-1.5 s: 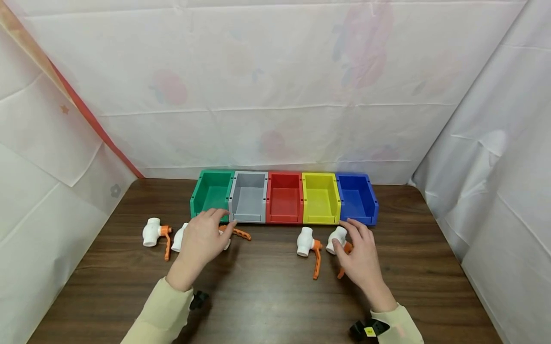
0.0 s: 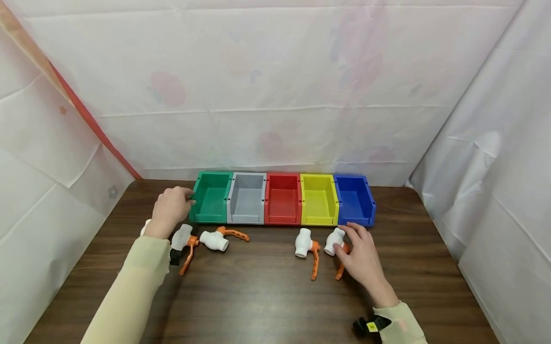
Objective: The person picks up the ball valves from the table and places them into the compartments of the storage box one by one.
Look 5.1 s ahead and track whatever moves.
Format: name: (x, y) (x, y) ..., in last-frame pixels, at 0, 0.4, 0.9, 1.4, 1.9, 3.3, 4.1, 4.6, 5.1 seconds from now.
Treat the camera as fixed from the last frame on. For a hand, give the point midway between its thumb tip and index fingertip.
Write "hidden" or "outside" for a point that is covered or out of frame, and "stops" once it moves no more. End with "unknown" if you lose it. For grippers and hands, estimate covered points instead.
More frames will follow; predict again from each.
white ball valve with orange handle: (336, 242) (336, 242) (335, 241) (334, 242) (336, 243) (347, 230) (352, 218) (354, 212) (353, 206)
right hand: (330, 237) (324, 241) (323, 245) (324, 245) (325, 245) (336, 234) (342, 225) (343, 219) (342, 212)

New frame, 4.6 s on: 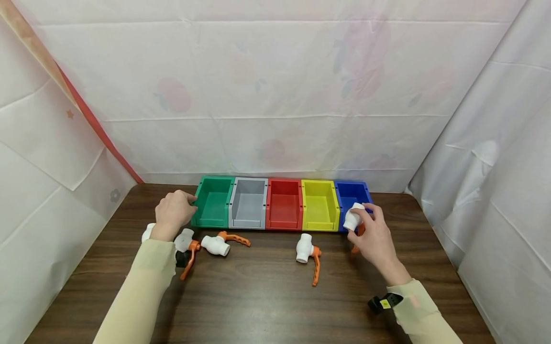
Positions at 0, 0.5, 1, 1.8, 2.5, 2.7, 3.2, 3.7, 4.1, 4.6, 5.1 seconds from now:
white ball valve with orange handle: (355, 217) (354, 211) (354, 206) (356, 196) (354, 197) (353, 198) (352, 199) (349, 200) stops
right hand: (344, 223) (343, 217) (344, 212) (346, 203) (345, 204) (345, 205) (343, 205) (340, 205) stops

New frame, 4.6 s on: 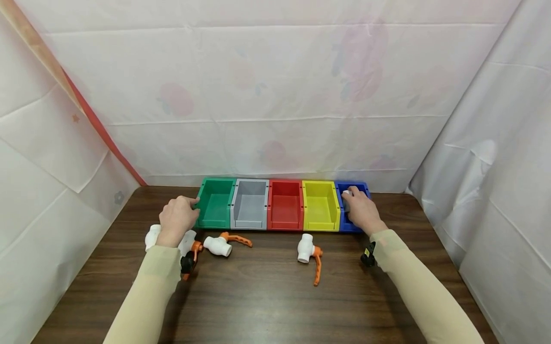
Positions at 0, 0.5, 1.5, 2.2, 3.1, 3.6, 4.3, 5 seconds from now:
right hand: (339, 203) (340, 202) (339, 203) (340, 204) (339, 207) (328, 214) (307, 232) (292, 250)

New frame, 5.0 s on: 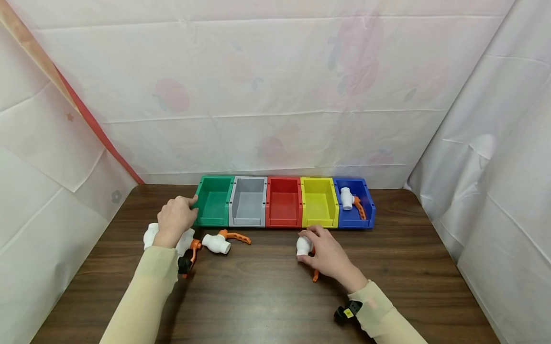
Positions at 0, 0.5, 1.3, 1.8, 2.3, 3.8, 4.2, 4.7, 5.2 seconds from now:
white ball valve with orange handle: (305, 246) (304, 246) (305, 245) (306, 243) (309, 239) (319, 208) (321, 201) (322, 195) (321, 195)
right hand: (291, 248) (291, 248) (293, 249) (295, 248) (298, 244) (308, 215) (310, 208) (311, 203) (311, 203)

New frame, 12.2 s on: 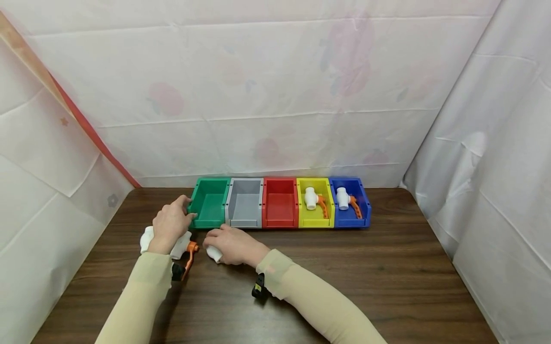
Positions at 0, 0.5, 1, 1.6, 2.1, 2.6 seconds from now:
white ball valve with orange handle: (214, 249) (213, 245) (214, 239) (226, 221) (240, 211) (257, 202)
right hand: (203, 255) (203, 251) (204, 246) (215, 229) (227, 217) (244, 208)

